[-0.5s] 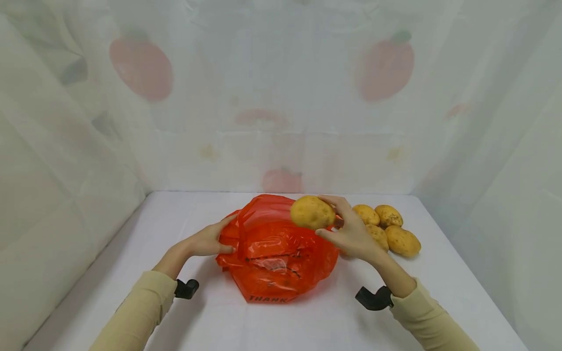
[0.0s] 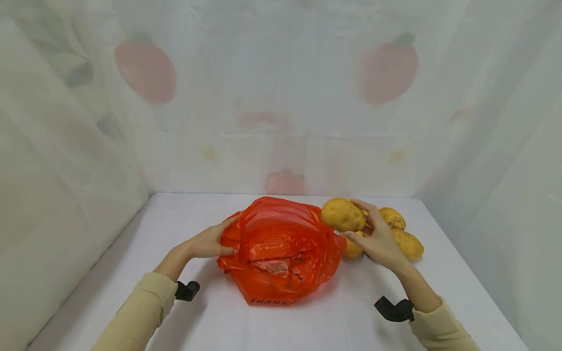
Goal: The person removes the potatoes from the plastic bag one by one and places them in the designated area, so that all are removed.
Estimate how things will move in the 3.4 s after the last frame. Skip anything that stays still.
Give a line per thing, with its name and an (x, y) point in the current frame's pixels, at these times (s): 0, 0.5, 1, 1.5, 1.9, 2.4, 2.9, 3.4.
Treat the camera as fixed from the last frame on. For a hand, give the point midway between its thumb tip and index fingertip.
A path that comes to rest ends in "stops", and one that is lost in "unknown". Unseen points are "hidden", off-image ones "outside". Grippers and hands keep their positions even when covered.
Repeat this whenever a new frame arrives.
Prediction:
yellow potato: (342, 215) (361, 225) (370, 245) (372, 264) (372, 270) stops
right hand: (343, 219) (361, 228) (368, 248) (372, 267) (370, 271) stops

